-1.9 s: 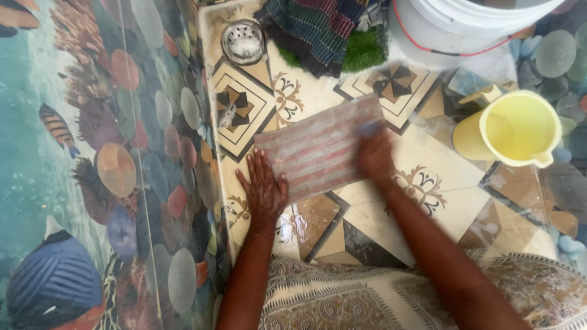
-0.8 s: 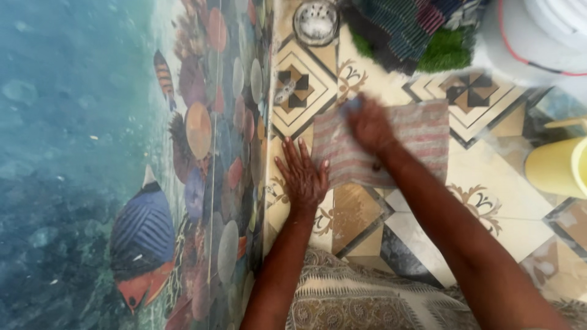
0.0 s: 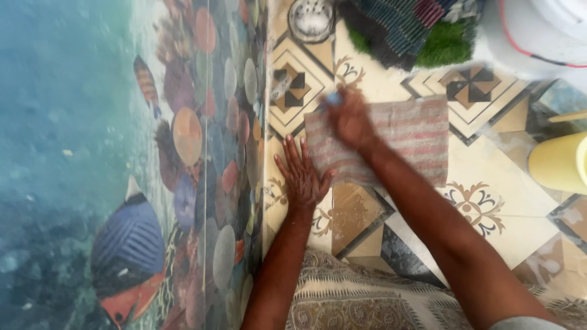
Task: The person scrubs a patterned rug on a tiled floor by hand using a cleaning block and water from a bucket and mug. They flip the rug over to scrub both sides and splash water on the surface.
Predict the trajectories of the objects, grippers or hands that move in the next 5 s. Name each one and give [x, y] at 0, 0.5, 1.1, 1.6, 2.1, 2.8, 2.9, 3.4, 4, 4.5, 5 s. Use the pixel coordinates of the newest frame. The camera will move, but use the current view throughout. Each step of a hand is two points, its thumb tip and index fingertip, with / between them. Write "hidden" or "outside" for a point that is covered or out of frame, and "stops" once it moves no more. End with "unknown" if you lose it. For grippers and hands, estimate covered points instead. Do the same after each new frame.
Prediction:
pink striped cloth: [380, 143] [380, 155] [389, 142] [434, 152] [409, 155] [404, 153] [405, 151] [400, 149] [398, 146] [399, 148] [396, 151]
blue soap bar: [334, 99] [438, 117] [535, 203] [504, 168] [466, 175] [411, 155] [403, 153] [394, 140] [502, 125] [513, 147] [495, 150]
left hand: [335, 171]/[301, 142] [333, 166]/[311, 139] [425, 113]/[368, 115] [426, 199]/[417, 159] [393, 195]/[374, 158] [387, 190]/[347, 146] [384, 195]/[345, 145] stops
right hand: [320, 117]/[315, 109] [427, 127]/[431, 108] [534, 188]/[518, 169] [482, 172]/[480, 154] [443, 180]/[444, 157] [391, 162]/[379, 150] [386, 156]/[374, 145] [388, 137]/[384, 129] [474, 131]/[479, 125] [483, 146]/[476, 143] [473, 158]/[478, 142]

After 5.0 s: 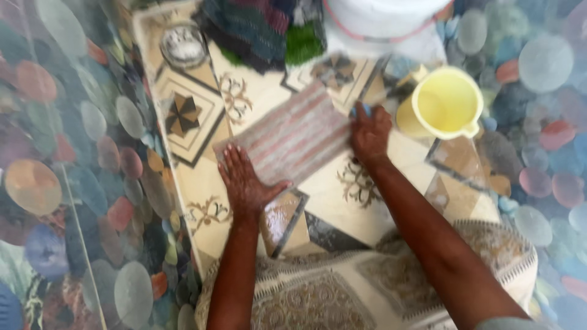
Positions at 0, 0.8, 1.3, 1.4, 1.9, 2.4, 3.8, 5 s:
pink striped cloth: [289, 139] [288, 135] [280, 142] [281, 147] [288, 138] [278, 137] [280, 157] [277, 141]
blue soap bar: [361, 111] [374, 124] stops
left hand: [289, 182]/[239, 149] [262, 165]/[238, 146] [261, 170]/[237, 151] [262, 170]/[238, 152] [266, 164]/[241, 145] [265, 165]/[243, 145] [259, 141]/[274, 140] [272, 133]/[284, 128]
right hand: [355, 122]/[354, 107] [272, 165]/[275, 132] [294, 133]/[307, 102] [286, 148]/[294, 115] [271, 178]/[274, 144] [283, 130]/[293, 104] [275, 128]/[274, 139] [268, 134]/[273, 138]

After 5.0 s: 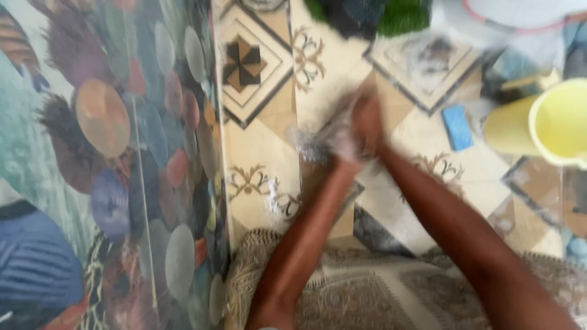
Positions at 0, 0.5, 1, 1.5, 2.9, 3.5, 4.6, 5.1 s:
pink striped cloth: [347, 124] [383, 130] [361, 132] [346, 134] [358, 133] [357, 122] [374, 126] [379, 155]
left hand: [342, 113]/[354, 112] [360, 118]/[375, 118] [353, 109]/[363, 112] [333, 108]/[343, 108] [340, 116]/[346, 113] [338, 116]/[342, 113] [358, 113]/[359, 111] [370, 134]/[382, 136]
right hand: [346, 114]/[345, 119] [406, 91]/[380, 97] [368, 118]/[369, 122] [356, 118]/[358, 117] [357, 109]/[359, 110] [349, 108]/[351, 109] [390, 132]/[379, 127] [420, 125]/[381, 141]

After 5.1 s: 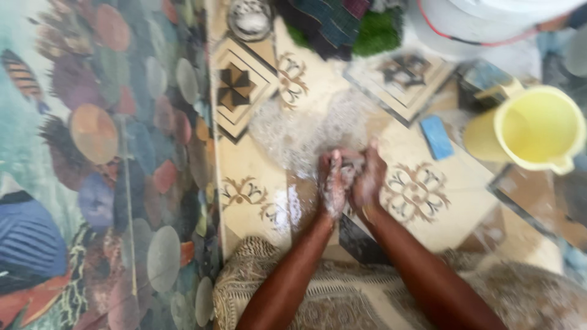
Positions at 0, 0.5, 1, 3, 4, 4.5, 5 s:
pink striped cloth: [349, 170] [321, 159] [346, 150] [415, 132] [353, 156] [350, 163] [353, 162]
left hand: [337, 151]/[352, 151] [301, 134]/[314, 137] [329, 135]/[335, 135] [312, 112]/[300, 86] [354, 142]/[357, 139] [360, 157]/[359, 158] [321, 143]/[336, 119]
right hand: [380, 139]/[350, 156] [333, 144]/[327, 154] [351, 147]/[356, 147] [458, 103]/[431, 107] [373, 138]/[362, 153] [356, 144]/[356, 149] [343, 151]/[345, 138]

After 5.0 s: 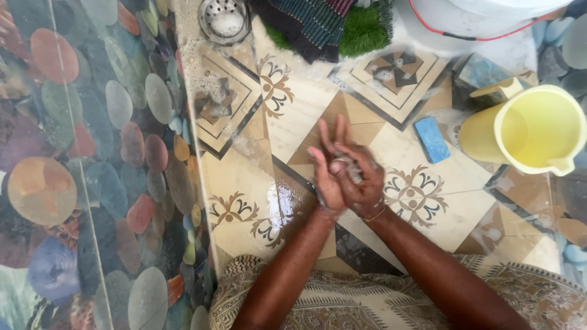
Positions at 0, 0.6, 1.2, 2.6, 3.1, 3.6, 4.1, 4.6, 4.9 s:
pink striped cloth: [349, 170] [374, 141] [342, 141] [321, 144] [341, 166] [339, 184] hidden hidden hidden
left hand: [314, 150]/[330, 122] [349, 145]/[359, 124] [367, 165]/[363, 130] [321, 154]/[325, 142] [343, 171]/[341, 171] [334, 151]/[326, 152] [339, 166]/[337, 159] [337, 161]/[319, 144] [342, 170]/[332, 154]
right hand: [337, 159]/[339, 145] [367, 141]/[370, 125] [375, 146]/[347, 130] [349, 169]/[351, 121] [337, 161]/[338, 151] [331, 189]/[329, 186] [412, 94]/[404, 67] [517, 124]/[511, 121] [515, 119]/[507, 118]

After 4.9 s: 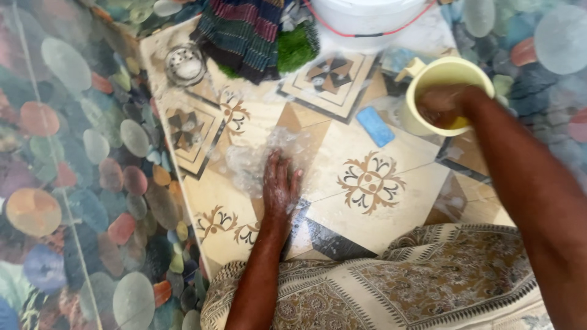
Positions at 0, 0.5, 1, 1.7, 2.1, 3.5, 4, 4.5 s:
left hand: [296, 168]/[286, 156] [308, 172]/[306, 161] [327, 193]/[320, 195] [313, 197]/[310, 162] [301, 218]/[299, 184] [262, 158]/[235, 137] [265, 148]/[239, 131] [265, 151]/[279, 121]
right hand: [422, 87]/[421, 88] [302, 153]/[293, 152] [442, 92]/[443, 99] [409, 94]/[408, 94] [300, 163]/[323, 132] outside unknown

